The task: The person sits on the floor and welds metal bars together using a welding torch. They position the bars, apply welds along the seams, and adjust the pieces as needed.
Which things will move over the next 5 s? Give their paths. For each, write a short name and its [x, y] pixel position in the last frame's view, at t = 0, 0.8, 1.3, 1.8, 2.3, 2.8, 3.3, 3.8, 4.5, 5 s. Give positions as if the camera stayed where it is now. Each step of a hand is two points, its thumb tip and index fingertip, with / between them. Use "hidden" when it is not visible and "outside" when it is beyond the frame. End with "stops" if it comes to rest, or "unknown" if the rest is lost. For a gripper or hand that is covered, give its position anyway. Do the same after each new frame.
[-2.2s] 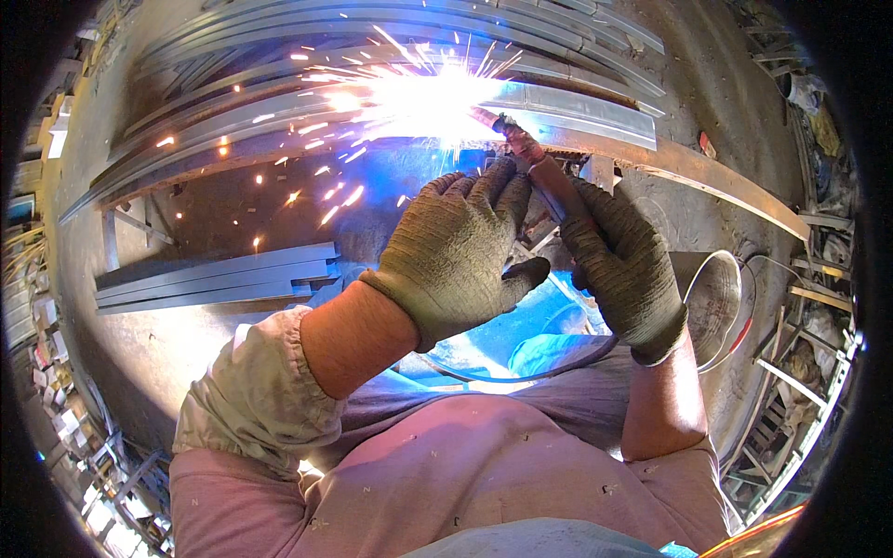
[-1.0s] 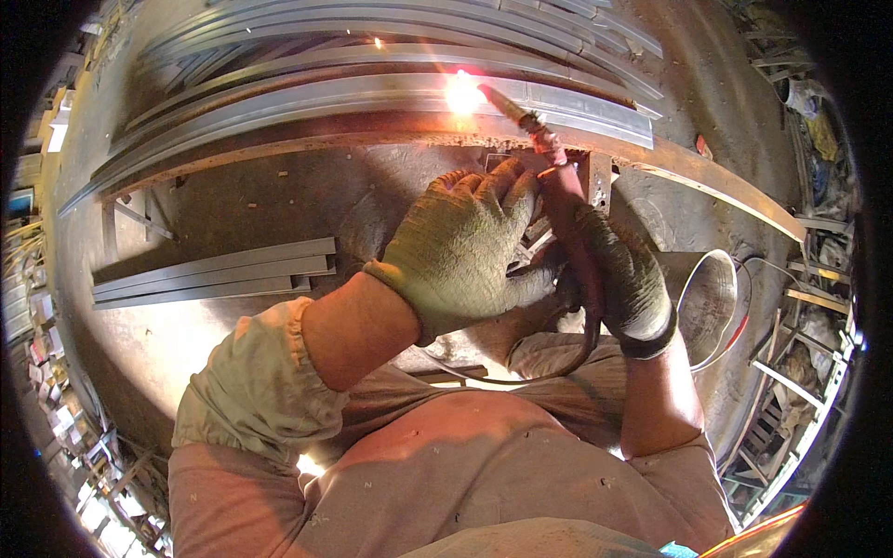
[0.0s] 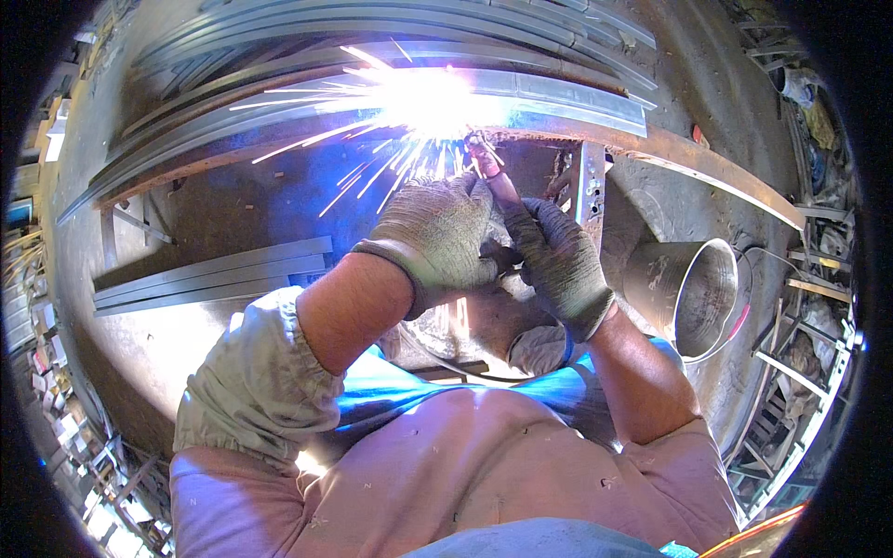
red-handled welding torch: [501, 186] [499, 184] [500, 184] [500, 183] [503, 184] [619, 145] [642, 125] [654, 124] [658, 124] [647, 136]
long galvanized metal bar: [396, 92] [396, 92] [396, 92] [396, 92] [396, 92] [396, 92] [422, 102] [445, 104] [448, 104] [438, 88]
left hand: [488, 260]/[471, 195] [500, 258]/[475, 193] [496, 260]/[477, 191] [507, 260]/[483, 186] [501, 261]/[477, 192] [379, 115]/[350, 66] [357, 117]/[329, 88] [385, 106]/[358, 75] [366, 118]/[370, 73] [358, 106]/[355, 67]
right hand: [504, 222]/[508, 219] [506, 221]/[507, 219] [501, 231]/[506, 219] [503, 231]/[505, 218] [512, 229]/[501, 211] [631, 178]/[597, 193] [653, 150]/[616, 155] [665, 153]/[627, 152] [670, 153]/[633, 150] [657, 168]/[626, 163]

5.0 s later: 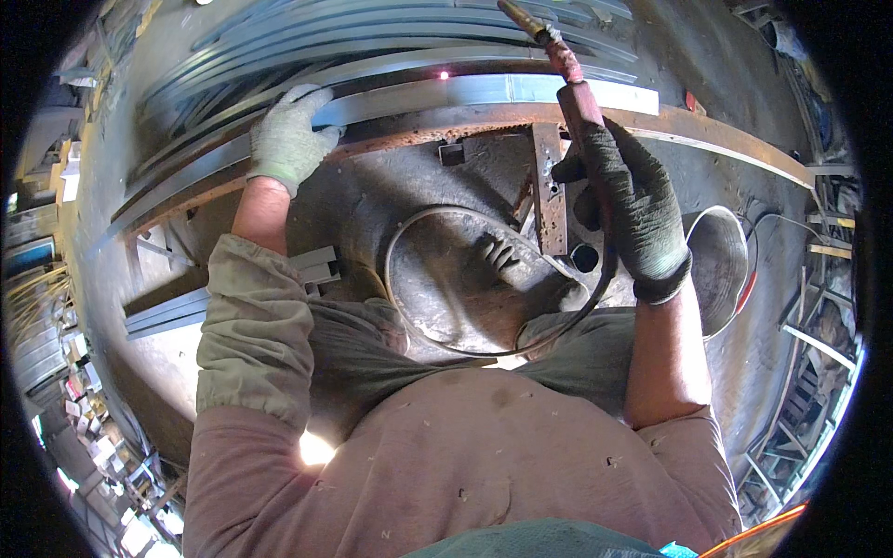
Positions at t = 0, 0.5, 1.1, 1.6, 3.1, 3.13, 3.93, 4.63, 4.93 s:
red-handled welding torch: [579, 103] [539, 141] [537, 144] [533, 141] [533, 146] stops
left hand: [331, 127]/[324, 93] [494, 207]/[467, 127] [528, 233]/[510, 138] [527, 235]/[504, 143] [526, 238]/[509, 142] [525, 239]/[510, 143] [527, 245]/[508, 148] stops
right hand: [588, 133]/[569, 136] [554, 171]/[550, 155] [550, 169]/[542, 158] [546, 171]/[539, 158] [544, 169]/[537, 167] [545, 168]/[537, 166] stops

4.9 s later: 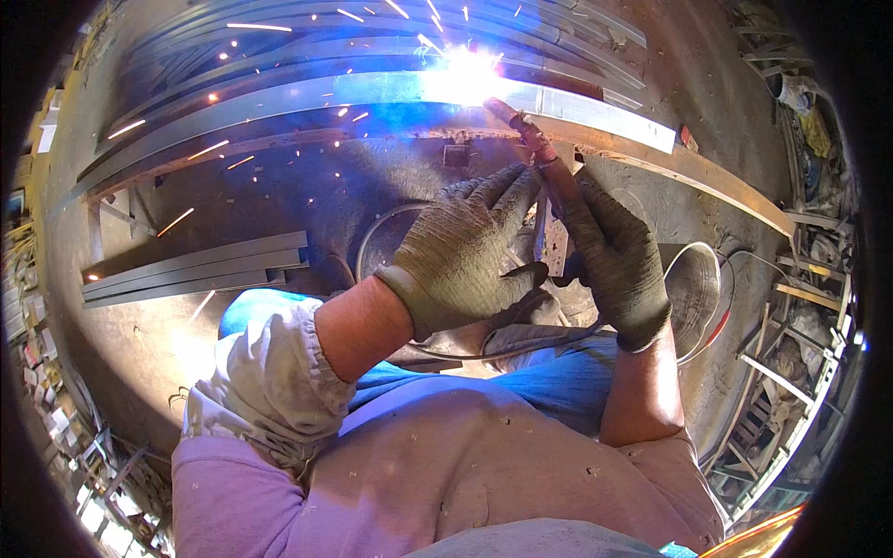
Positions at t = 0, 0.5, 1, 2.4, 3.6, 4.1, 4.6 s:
left hand: [529, 269]/[532, 168] [532, 272]/[532, 168] [537, 272]/[528, 176] [533, 276]/[531, 173] [530, 277]/[536, 174] [531, 271]/[543, 171] [478, 221]/[489, 148]
right hand: [568, 198]/[554, 181] [566, 204]/[553, 183] [567, 205]/[555, 187] [567, 207]/[553, 182] [569, 212]/[554, 189] stops

